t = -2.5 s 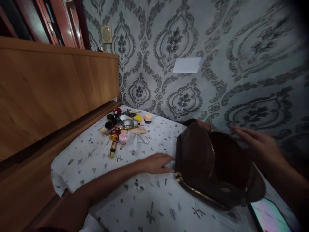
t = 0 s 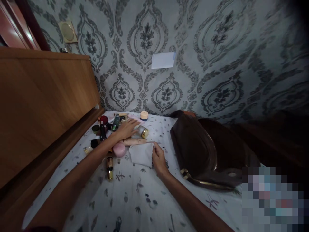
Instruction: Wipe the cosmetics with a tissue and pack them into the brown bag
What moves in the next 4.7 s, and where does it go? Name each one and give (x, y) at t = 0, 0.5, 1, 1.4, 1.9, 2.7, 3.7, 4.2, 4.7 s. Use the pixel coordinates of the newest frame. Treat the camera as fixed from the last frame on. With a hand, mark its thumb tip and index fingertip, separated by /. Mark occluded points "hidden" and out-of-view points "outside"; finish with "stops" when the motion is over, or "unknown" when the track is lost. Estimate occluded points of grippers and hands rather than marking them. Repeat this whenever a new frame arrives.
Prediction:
red faceted jar with gold lid: (103, 120) (103, 120) (103, 120) (104, 119) (106, 119) (123, 139) (132, 163) stops
white tissue: (141, 155) (140, 157) (139, 159) (139, 161) (139, 160) (139, 160) (142, 155) stops
clear green bottle: (116, 122) (116, 122) (116, 122) (116, 122) (116, 122) (116, 122) (116, 122) (125, 122) (123, 123)
left hand: (137, 130)/(140, 123) (127, 130)/(129, 128) (133, 131)/(131, 129) (112, 119)/(108, 115) (107, 121)/(106, 116) (124, 141)/(125, 133) (113, 145)/(114, 138) (127, 130)/(129, 124) (117, 129)/(123, 122)
right hand: (150, 146)/(146, 146) (149, 149)/(142, 145) (146, 147)/(141, 147) (147, 152)/(141, 146) (147, 153)/(139, 147) (146, 152)/(142, 153) (133, 171)/(135, 155) stops

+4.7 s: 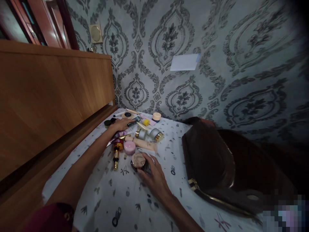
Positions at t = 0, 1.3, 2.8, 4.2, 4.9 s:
red faceted jar with gold lid: (139, 161) (144, 174) (158, 184) (161, 189) (153, 185)
white tissue: (149, 155) (148, 155) (147, 172) (152, 173) (138, 168)
left hand: (127, 126)/(134, 120) (145, 159)/(150, 156) (155, 172)/(149, 172) (159, 182)/(160, 163) (148, 161)/(148, 154)
right hand: (139, 169)/(142, 154) (137, 177)/(139, 160) (144, 186)/(148, 168) (150, 186)/(152, 169) (142, 191)/(148, 170)

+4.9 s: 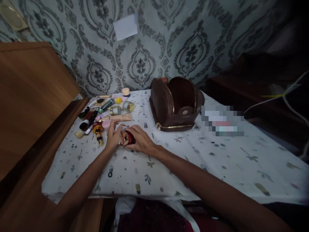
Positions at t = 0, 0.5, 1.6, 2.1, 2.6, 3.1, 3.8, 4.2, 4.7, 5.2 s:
red faceted jar with gold lid: (128, 138) (134, 137) (136, 134) (131, 133) (130, 137) (135, 135) (137, 134) (137, 131) (132, 131) (133, 136)
white tissue: (121, 136) hidden (129, 133) (122, 134) (122, 131) (124, 132) (128, 134) (132, 136) (130, 136) (126, 138)
left hand: (121, 125)/(120, 121) (131, 137)/(137, 131) (134, 139)/(131, 128) (123, 126)/(126, 130) (123, 127)/(124, 133) (131, 136)/(133, 126) (134, 137)/(133, 127) (136, 140)/(136, 127) (135, 137)/(133, 123) (126, 128)/(129, 126)
right hand: (125, 147)/(123, 131) (127, 141)/(127, 132) (131, 140)/(128, 126) (127, 141)/(126, 126) (126, 145)/(125, 131) (129, 137)/(131, 130) (132, 134)/(131, 127) (134, 131)/(135, 126) (133, 133)/(135, 128) (130, 140)/(130, 131)

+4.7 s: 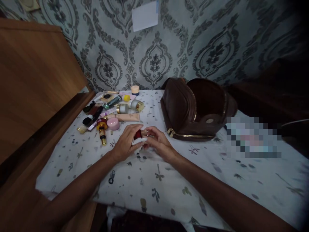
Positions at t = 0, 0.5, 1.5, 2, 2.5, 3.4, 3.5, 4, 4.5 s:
red faceted jar with gold lid: (141, 135) (142, 140) (135, 150) (140, 144) (142, 143) (143, 142) (142, 143) stops
white tissue: (139, 140) (133, 142) (130, 137) (133, 133) (129, 146) (122, 154) (123, 155) (123, 150) (123, 146)
left hand: (144, 142)/(144, 126) (135, 130)/(138, 128) (134, 134)/(135, 133) (133, 132)/(136, 129) (136, 142)/(137, 140) (137, 140)/(133, 144) (138, 140)/(134, 143) (129, 135)/(130, 136) (116, 151)/(127, 144)
right hand: (143, 138)/(144, 131) (138, 146)/(139, 134) (135, 158)/(129, 139) (138, 151)/(137, 132) (138, 153)/(138, 134) (139, 152)/(140, 134) (139, 153)/(138, 135) (137, 155)/(138, 134) (139, 153)/(136, 131)

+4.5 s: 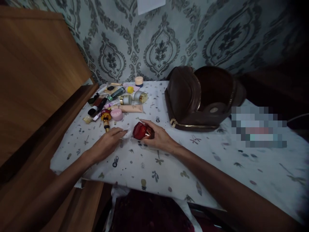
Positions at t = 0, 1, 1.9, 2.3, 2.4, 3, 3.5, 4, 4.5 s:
red faceted jar with gold lid: (143, 131) (141, 133) (143, 133) (145, 132) (146, 129) (148, 127) (145, 128) (146, 125) (145, 130)
white tissue: (127, 134) (132, 126) (132, 121) (133, 125) (132, 125) (138, 127) (144, 132) (153, 129) (140, 125)
left hand: (120, 138)/(130, 132) (133, 130)/(130, 133) (137, 124)/(137, 122) (140, 129)/(135, 133) (138, 127)/(135, 131) (137, 131)/(138, 131) (140, 136)/(140, 137) (150, 134)/(149, 135) (140, 119)/(138, 122)
right hand: (142, 140)/(139, 121) (143, 142)/(138, 120) (141, 142)/(140, 122) (141, 141)/(142, 125) (140, 139)/(143, 123) (140, 133)/(145, 122) (143, 137)/(142, 119) (146, 136)/(142, 124) (140, 138)/(142, 122)

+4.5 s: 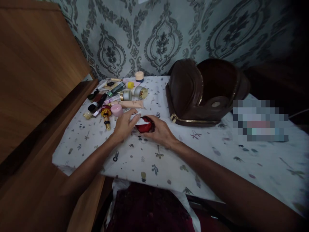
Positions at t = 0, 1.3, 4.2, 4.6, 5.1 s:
red faceted jar with gold lid: (145, 126) (167, 98) hidden hidden hidden
white tissue: (140, 121) (149, 140) (147, 138) (146, 135) (146, 131)
left hand: (140, 114)/(138, 117) (152, 132)/(151, 135) (153, 131)/(151, 134) (152, 129)/(148, 134) (146, 126)/(143, 131)
right hand: (140, 133)/(142, 117) (159, 107)/(170, 84) (215, 43)/(202, 42) (154, 112)/(148, 110) (146, 111)/(142, 109)

